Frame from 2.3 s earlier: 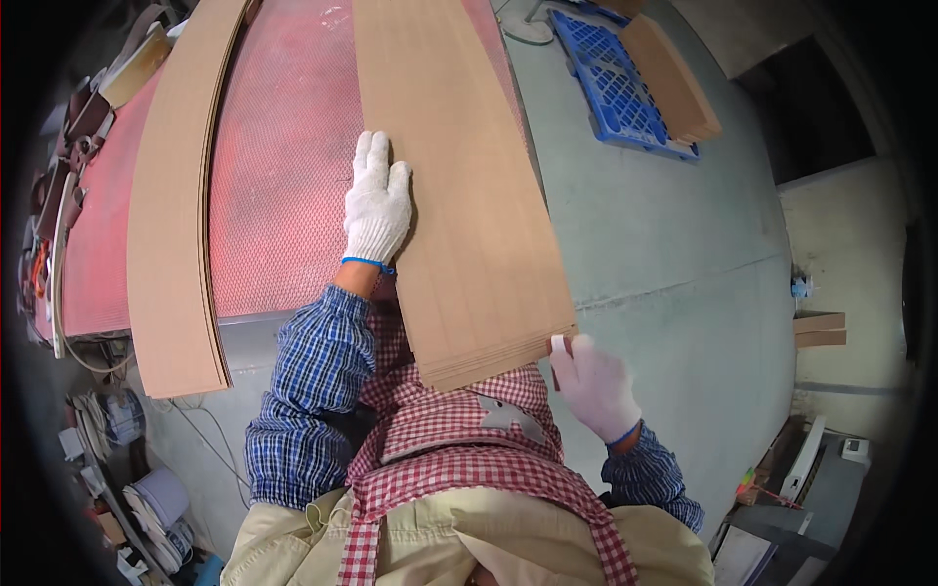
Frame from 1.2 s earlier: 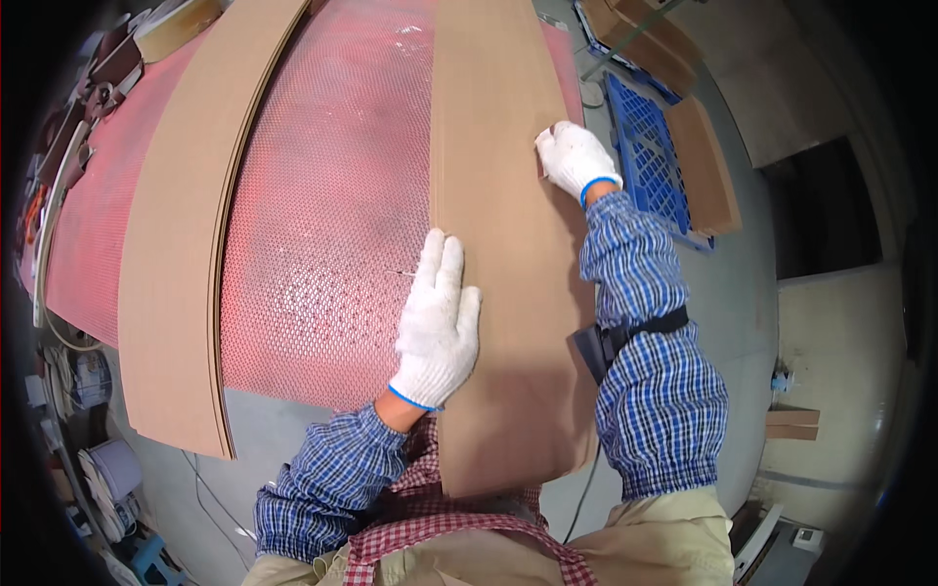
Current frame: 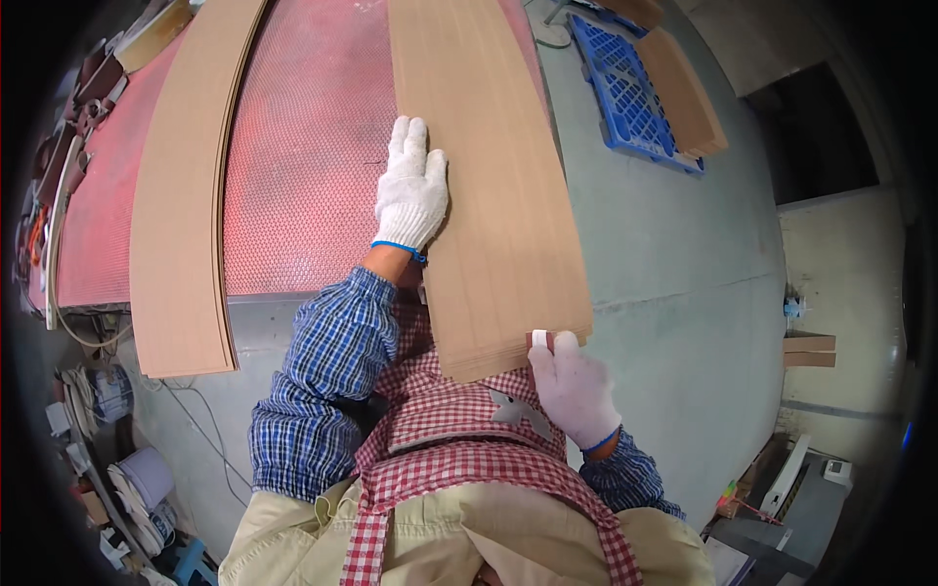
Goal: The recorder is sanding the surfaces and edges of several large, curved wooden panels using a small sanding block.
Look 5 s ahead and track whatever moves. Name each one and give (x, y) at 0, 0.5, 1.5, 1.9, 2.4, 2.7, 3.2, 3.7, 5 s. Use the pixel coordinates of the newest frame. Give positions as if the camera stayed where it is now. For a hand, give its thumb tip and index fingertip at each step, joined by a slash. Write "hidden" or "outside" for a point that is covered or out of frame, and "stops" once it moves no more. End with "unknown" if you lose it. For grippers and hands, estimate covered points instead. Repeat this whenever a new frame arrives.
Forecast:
small sanding block: (539, 343) (511, 189) (521, 230) (517, 344) (501, 239) (468, 87) (469, 77) (511, 339) (455, 54)
left hand: (437, 154)/(414, 123) (441, 163)/(419, 131) (437, 154)/(418, 125) (434, 152)/(416, 123) (440, 158)/(422, 128) (441, 175)/(421, 139) (447, 174)/(429, 138) (434, 156)/(419, 126) (449, 179)/(436, 142)
right hand: (535, 347)/(550, 356) (514, 191)/(527, 200) (522, 233)/(537, 242) (514, 359)/(524, 355) (503, 251)/(515, 249) (467, 85)/(482, 93) (467, 74)/(481, 83) (504, 346)/(528, 352) (455, 53)/(468, 54)

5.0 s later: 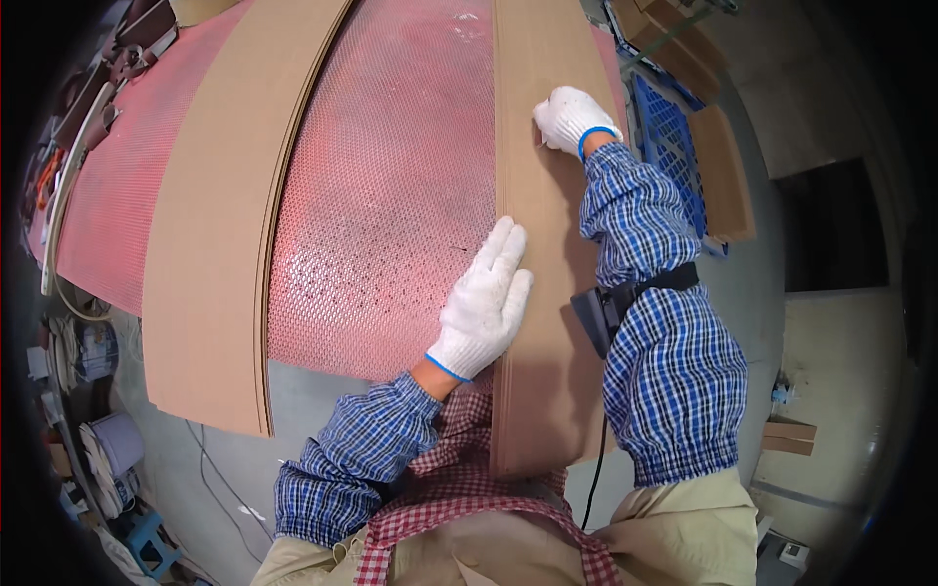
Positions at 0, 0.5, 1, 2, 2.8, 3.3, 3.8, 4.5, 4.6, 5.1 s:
small sanding block: (539, 117) (531, 397) (599, 372) (557, 400) (558, 395) (560, 397) (596, 397) (623, 405) (622, 406) (600, 432)
long thin wooden panel: (548, 205) (548, 205) (522, 176) (412, 143) (243, 113) (247, 117) (220, 158) stops
left hand: (522, 275)/(516, 229) (490, 265)/(478, 222) (474, 350)/(463, 323) (259, 308)/(268, 305) (139, 271)/(148, 274) (145, 287)/(144, 285) outside outside outside (494, 287)/(469, 238)
right hand: (541, 118)/(550, 119) (525, 412)/(539, 406) (597, 380)/(601, 381) (560, 396)/(569, 402) (562, 393)/(570, 401) (565, 393)/(572, 401) (616, 387)/(604, 387) (634, 402)/(625, 398) (633, 399)/(626, 392) (606, 432)/(604, 430)

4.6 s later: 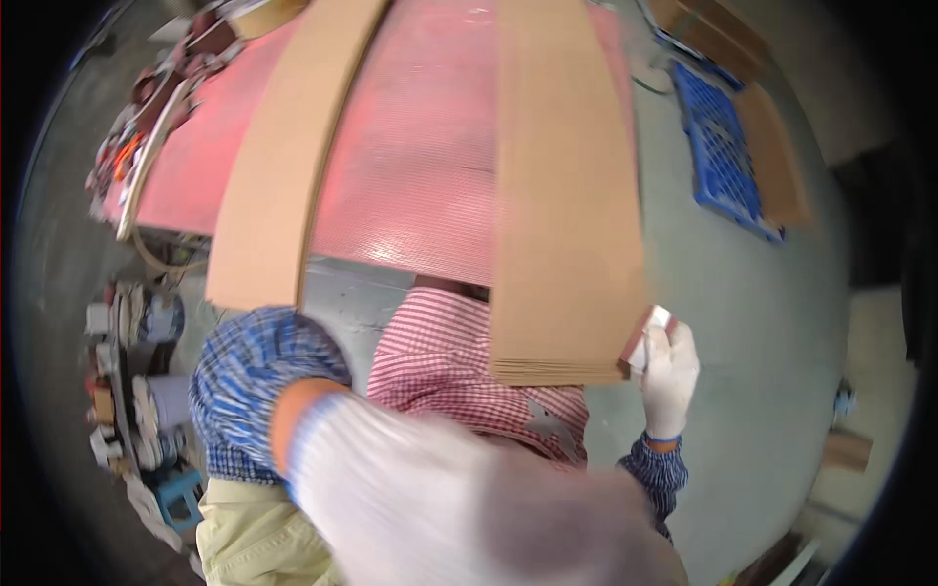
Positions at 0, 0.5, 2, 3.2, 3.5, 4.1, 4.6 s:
small sanding block: (646, 335) (627, 370) (605, 97) (608, 337) (604, 192) (585, 93) (603, 350)
left hand: (626, 536)/(609, 519) (511, 210)/(490, 172) (507, 238)/(497, 195) (509, 213)/(493, 179) (510, 224)/(498, 188) (513, 236)/(499, 193) (508, 211)/(492, 178)
right hand: (656, 325)/(652, 324) (631, 367)/(632, 370) (606, 93)/(616, 104) (599, 344)/(611, 353) (603, 193)/(616, 205) (587, 98)/(597, 109) (601, 359)/(611, 364)

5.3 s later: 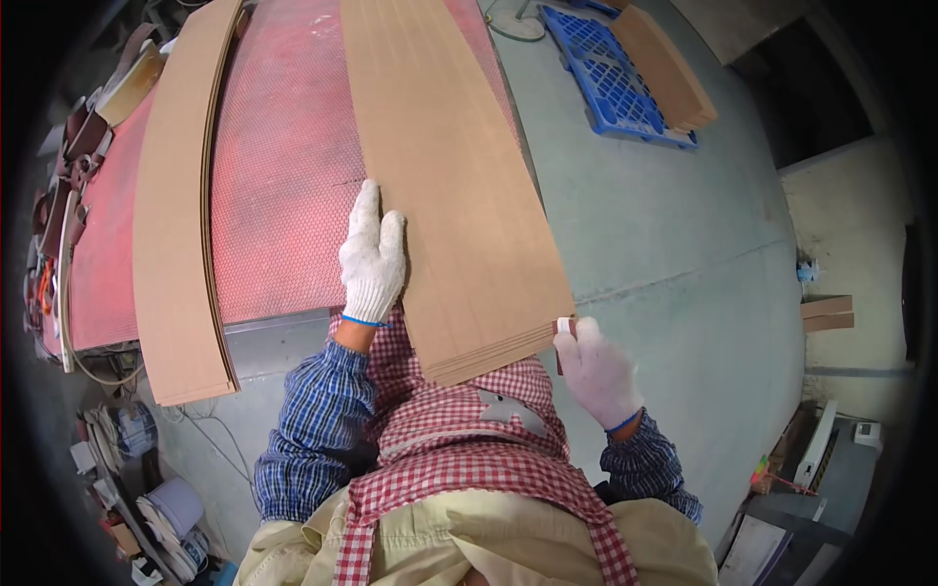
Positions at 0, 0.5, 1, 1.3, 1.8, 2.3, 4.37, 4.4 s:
small sanding block: (563, 333) (561, 327) (513, 169) (552, 292) (521, 340) (474, 183) (442, 146) (437, 132)
left hand: (393, 216)/(368, 187) (392, 219)/(367, 190) (397, 219)/(371, 188) (393, 216)/(368, 187) (396, 215)/(371, 184) (401, 226)/(376, 194) stops
right hand: (564, 332)/(575, 339) (562, 330)/(568, 333) (514, 175)/(529, 178) (552, 293)/(565, 295) (525, 347)/(533, 354) (475, 187)/(493, 193) (439, 145)/(459, 151) (434, 131)/(453, 137)

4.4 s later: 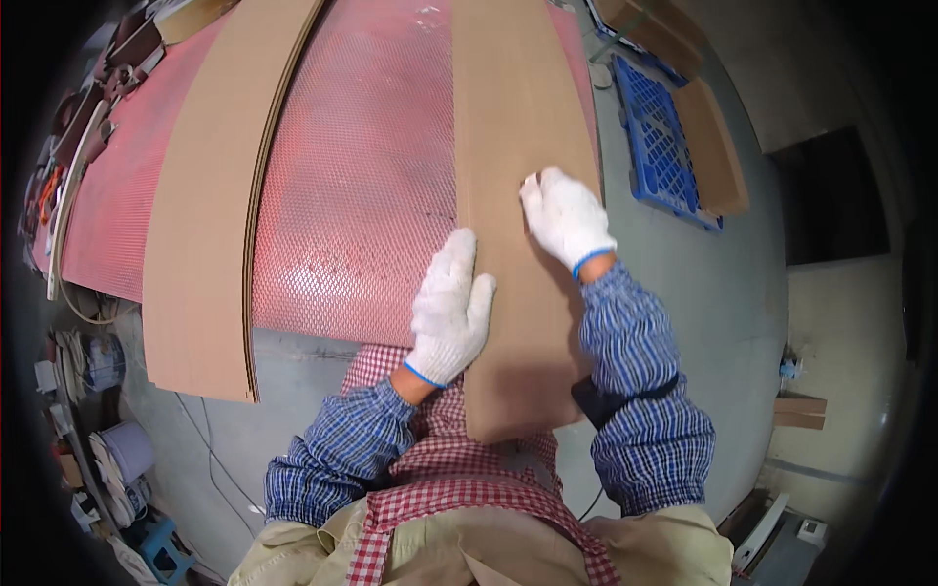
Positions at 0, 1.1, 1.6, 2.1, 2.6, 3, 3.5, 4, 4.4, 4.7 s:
small sanding block: (531, 183) (544, 402) (523, 417) (516, 259) (502, 92) (514, 243) (600, 361) (567, 373) (544, 379) (547, 374)
long thin wooden panel: (519, 193) (519, 193) (519, 193) (519, 193) (519, 193) (519, 193) (533, 182) (533, 170) (456, 157) (341, 132)
right hand: (530, 183)/(542, 192) (540, 410)/(553, 410) (517, 432)/(526, 429) (517, 262)/(535, 272) (501, 89)/(511, 95) (511, 249)/(527, 254) (595, 372)/(603, 378) (567, 375)/(574, 383) (543, 381)/(556, 387) (546, 378)/(561, 386)

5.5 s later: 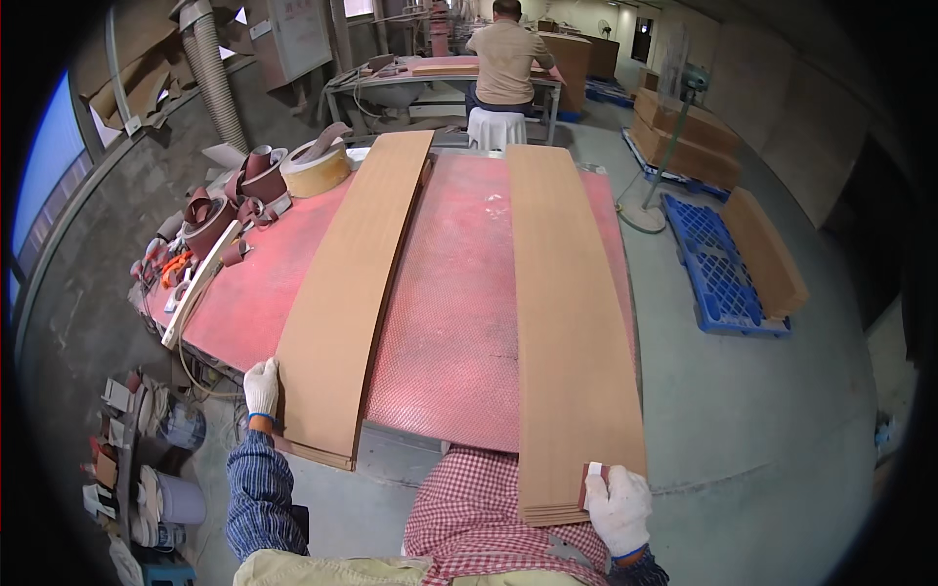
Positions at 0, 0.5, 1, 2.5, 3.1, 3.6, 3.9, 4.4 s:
small sanding block: (592, 481) (614, 482) (636, 495) (609, 301) (629, 513) (616, 502) (613, 423) (587, 267)
left hand: (270, 361)/(276, 376) (274, 372)/(262, 361) (512, 397)/(504, 365) (525, 415)/(526, 379) unknown
right hand: (590, 481)/(605, 486) (618, 479)/(625, 491) (640, 492)/(647, 496) (608, 302)/(621, 305) (629, 511)/(636, 518) (613, 506)/(624, 513) (612, 425)/(624, 432) (586, 266)/(595, 270)

